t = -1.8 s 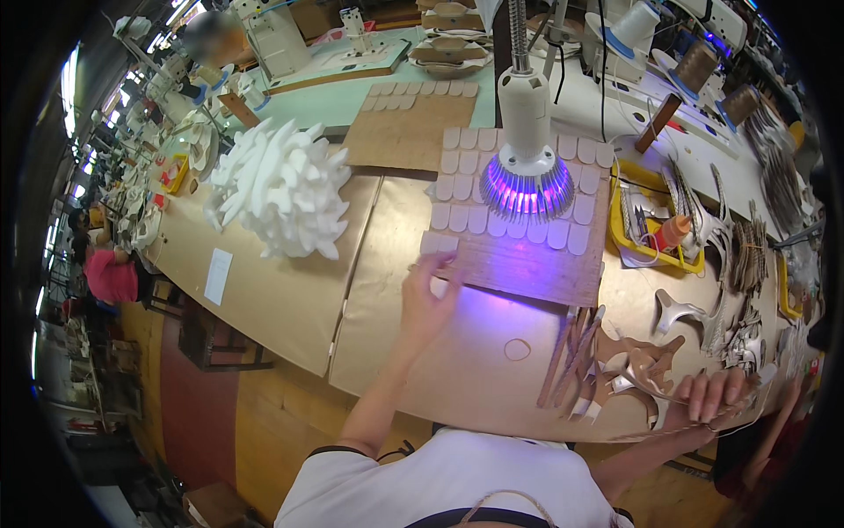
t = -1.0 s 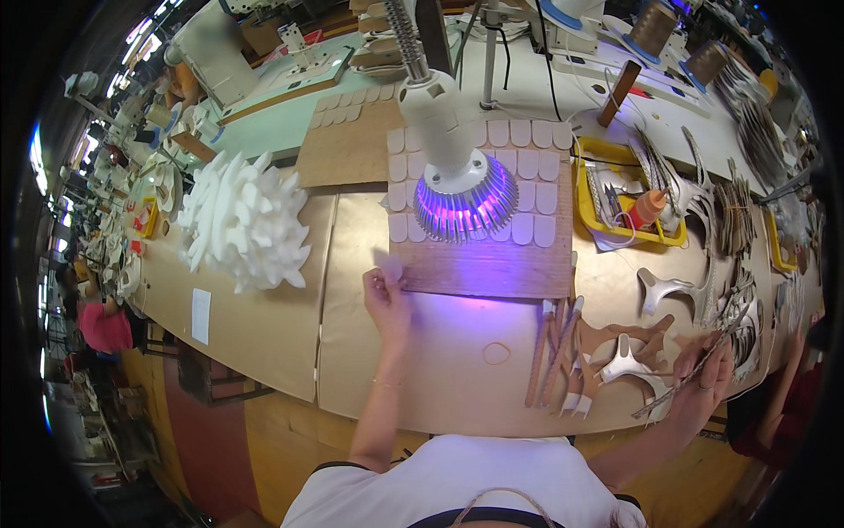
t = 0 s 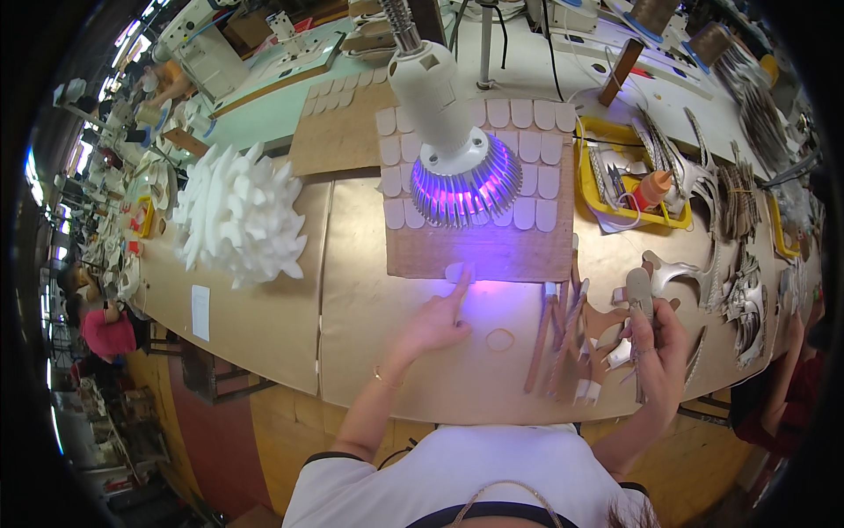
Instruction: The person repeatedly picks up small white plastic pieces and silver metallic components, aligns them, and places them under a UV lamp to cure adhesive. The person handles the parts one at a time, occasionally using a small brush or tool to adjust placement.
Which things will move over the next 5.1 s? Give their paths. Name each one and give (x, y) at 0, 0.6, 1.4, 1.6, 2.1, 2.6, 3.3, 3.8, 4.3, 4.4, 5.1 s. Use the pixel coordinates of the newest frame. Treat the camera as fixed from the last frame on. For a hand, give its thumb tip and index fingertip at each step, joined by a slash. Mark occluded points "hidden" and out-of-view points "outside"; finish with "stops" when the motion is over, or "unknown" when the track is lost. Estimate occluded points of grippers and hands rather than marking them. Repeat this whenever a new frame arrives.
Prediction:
silver sandal upper with braided strap: (640, 317) (551, 289) (506, 277) (506, 282) (505, 282) (504, 279) (506, 288) (507, 287) (501, 285) (502, 285) (503, 279)
small white rounded tab: (474, 262) (493, 259) hidden hidden hidden hidden (495, 254) (495, 255) (492, 253) (492, 250) (490, 243)
left hand: (461, 323)/(467, 265) (482, 247)/(480, 230) (469, 250)/(465, 230) (473, 252)/(468, 238) (471, 255)/(464, 234) (473, 254)/(467, 231) (469, 257)/(454, 218) (465, 257)/(457, 224) (473, 254)/(448, 221) (474, 257)/(448, 220) (479, 278)/(462, 244)
right hand: (637, 311)/(632, 310) (535, 274)/(536, 276) (502, 280)/(496, 278) (500, 284)/(494, 285) (497, 284)/(496, 286) (497, 282)/(495, 286) (499, 289)/(496, 293) (499, 290)/(497, 297) (493, 291)/(498, 302) (493, 291)/(495, 298) (499, 287)/(496, 295)

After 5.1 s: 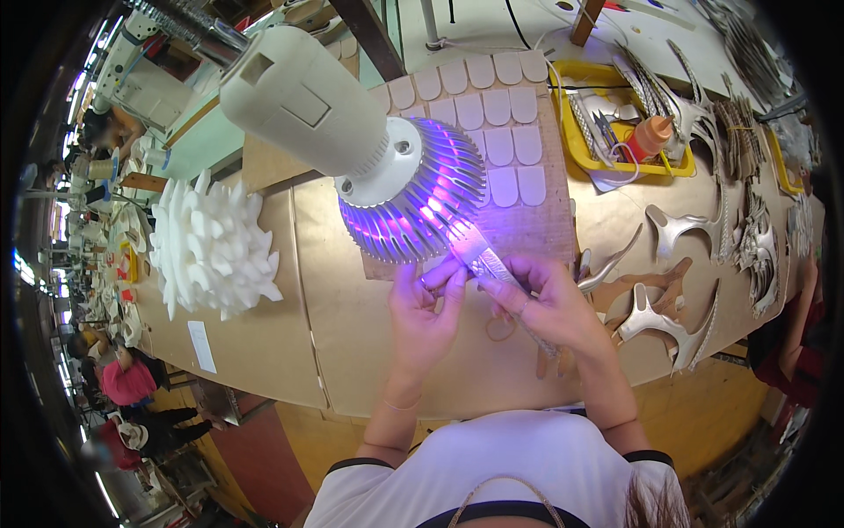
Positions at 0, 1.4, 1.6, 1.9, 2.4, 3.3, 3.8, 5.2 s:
silver sandal upper with braided strap: (491, 268) (487, 283) (737, 270) (718, 94) (700, 113) stops
silver sandal upper with braided strap: (650, 318) (650, 318) (650, 318) (650, 318) (650, 318) (685, 333) (717, 430) (548, 285)
small white rounded tab: (466, 240) (444, 250) (612, 125) (713, 49) hidden hidden hidden hidden
left hand: (462, 276)/(436, 239) (413, 246)/(436, 227) (475, 271)/(485, 254) (499, 312)/(501, 299) (523, 322)/(526, 309) (494, 309)/(497, 297) (589, 359)/(604, 324) (441, 262)/(427, 259)
right hand: (486, 284)/(485, 290) (514, 322)/(532, 299) (763, 264)/(746, 264) (734, 105)/(736, 105) (665, 278)/(667, 273) (716, 338)/(708, 320) (755, 448)/(746, 420) (529, 247)/(522, 243)

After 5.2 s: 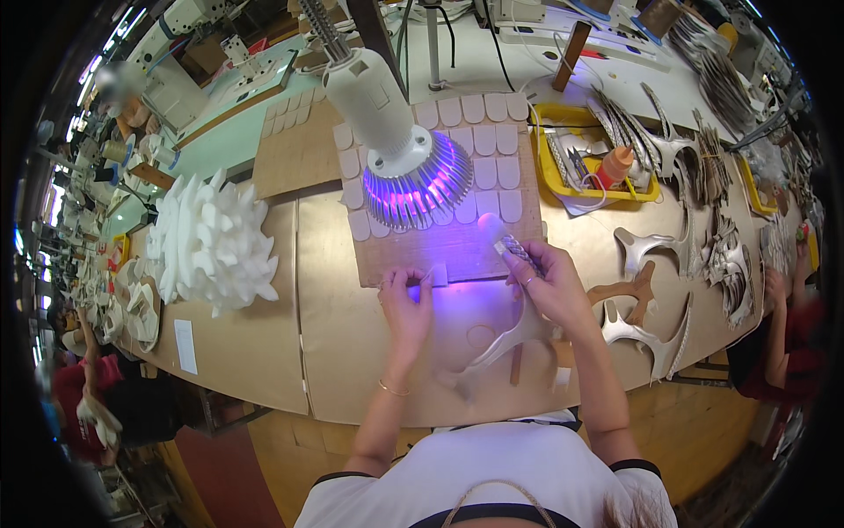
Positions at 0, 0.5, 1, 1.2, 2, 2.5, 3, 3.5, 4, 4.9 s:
silver sandal upper with braided strap: (525, 297) (486, 274) (481, 296) (481, 300) (483, 306) (483, 305) (481, 303) (481, 302) (475, 296) (464, 296)
small white rounded tab: (437, 275) (421, 245) hidden hidden hidden hidden hidden hidden (422, 255) (416, 263)
left hand: (428, 277)/(416, 274) (413, 244)/(411, 228) (407, 256)/(387, 223) (408, 256)/(388, 222) (404, 261)/(392, 235) (413, 263)/(385, 231) (397, 264)/(368, 229) (392, 265)/(374, 230) (409, 259)/(420, 244) (403, 262)/(410, 262)
right hand: (507, 257)/(502, 256) (457, 254)/(451, 249) (448, 254)/(443, 251) (448, 256)/(444, 253) (446, 261)/(445, 257) (449, 261)/(447, 259) (448, 267)/(450, 266) (448, 268)/(450, 269) (446, 275)/(448, 277) (433, 280)/(432, 285)

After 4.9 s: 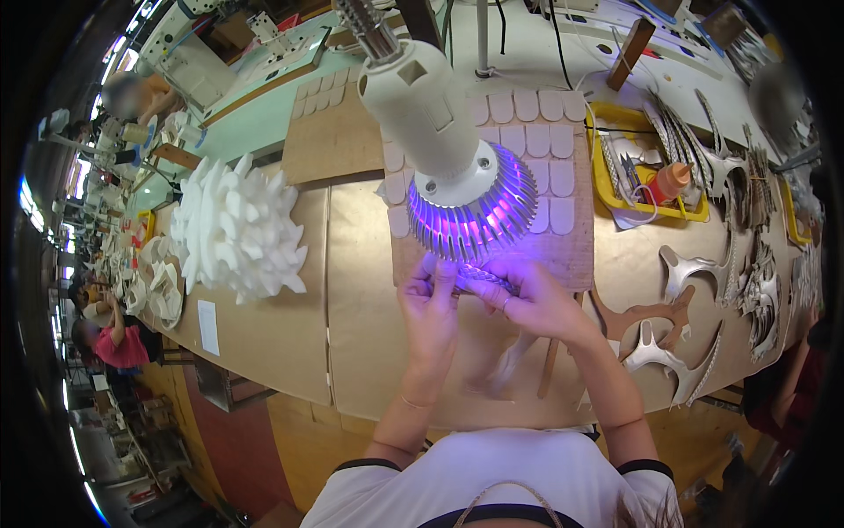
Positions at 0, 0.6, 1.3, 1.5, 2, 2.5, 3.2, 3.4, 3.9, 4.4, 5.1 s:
silver sandal upper with braided strap: (501, 297) (540, 315) (716, 263) (692, 254) stops
silver sandal upper with braided strap: (662, 358) (662, 358) (662, 358) (662, 358) (662, 358) (668, 359) (690, 490) (685, 409) (670, 363) (719, 365) (645, 323)
small white rounded tab: (459, 276) (506, 268) (767, 211) hidden hidden hidden hidden hidden hidden hidden hidden
small white rounded tab: (562, 215) (562, 215) (562, 215) (562, 215) (562, 215) (562, 215) (562, 215) (562, 215) (562, 215) (552, 208) (569, 276)
left hand: (442, 263)/(450, 263) (404, 261)/(437, 221) outside unknown
right hand: (473, 287)/(471, 289) (568, 361)/(559, 354) (754, 255)/(750, 250) (735, 280)/(748, 279) (697, 350)/(709, 350) (716, 353)/(719, 347) (739, 507)/(743, 494) (721, 384)/(721, 395) (679, 334)/(682, 343) (722, 311)/(706, 314) (629, 261)/(617, 269)

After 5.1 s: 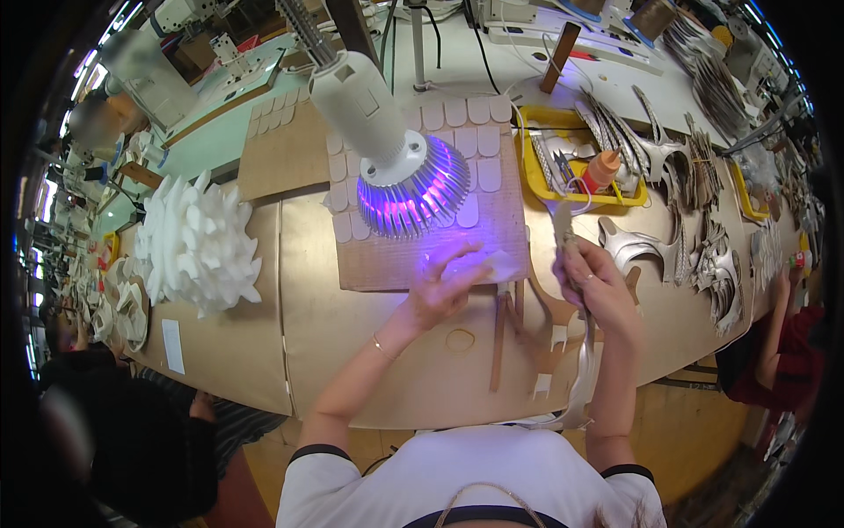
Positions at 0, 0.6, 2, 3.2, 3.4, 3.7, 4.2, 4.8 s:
silver sandal upper with braided strap: (583, 304) (541, 273) (481, 302) (473, 300) (473, 299) (473, 298) (473, 300) (466, 298)
small white rounded tab: (501, 267) (484, 226) hidden hidden hidden hidden hidden hidden
left hand: (468, 266)/(484, 265) (479, 259)/(474, 229) (408, 254)/(375, 210) (398, 256)/(373, 214) (397, 257)/(373, 214) (394, 255)/(367, 210) (401, 248)/(379, 223) (398, 244)/(373, 213)
right hand: (561, 248)/(550, 258) (488, 228)/(497, 211) (440, 269)/(434, 273) (438, 274)/(439, 287) (436, 273)/(441, 292) (436, 273)/(442, 291) (433, 275)/(437, 291) (434, 275)/(434, 292)

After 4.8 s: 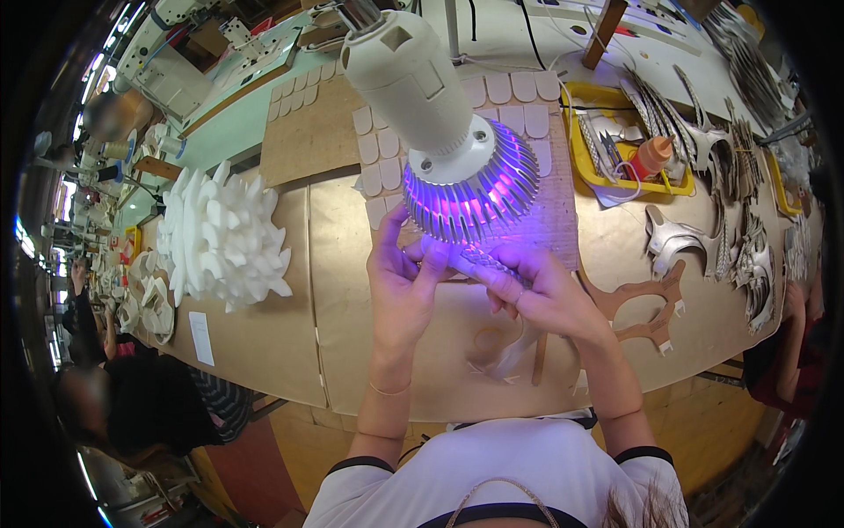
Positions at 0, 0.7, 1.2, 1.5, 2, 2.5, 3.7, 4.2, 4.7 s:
silver sandal upper with braided strap: (512, 290) (513, 289) (465, 302) (626, 331) (686, 228) stops
brown-backed forked sandal upper: (618, 296) (618, 296) (618, 296) (618, 296) (618, 296) (622, 301) (740, 449) (638, 375) (610, 311)
small white rounded tab: hidden (472, 260) (423, 252) (647, 185) hidden hidden hidden hidden hidden
left hand: (443, 238)/(413, 201) (454, 245)/(434, 216) (406, 244)/(420, 226) (405, 254)/(439, 242) (468, 308)/(463, 293) (486, 314)/(483, 302) (544, 332)/(546, 308) (509, 222)/(507, 202) (457, 188)/(465, 187)
right hand: (482, 272)/(481, 288) (484, 268)/(479, 287) (483, 332)/(492, 324) (651, 317)/(630, 305) (734, 247)/(740, 249) (584, 281)/(600, 260) unknown

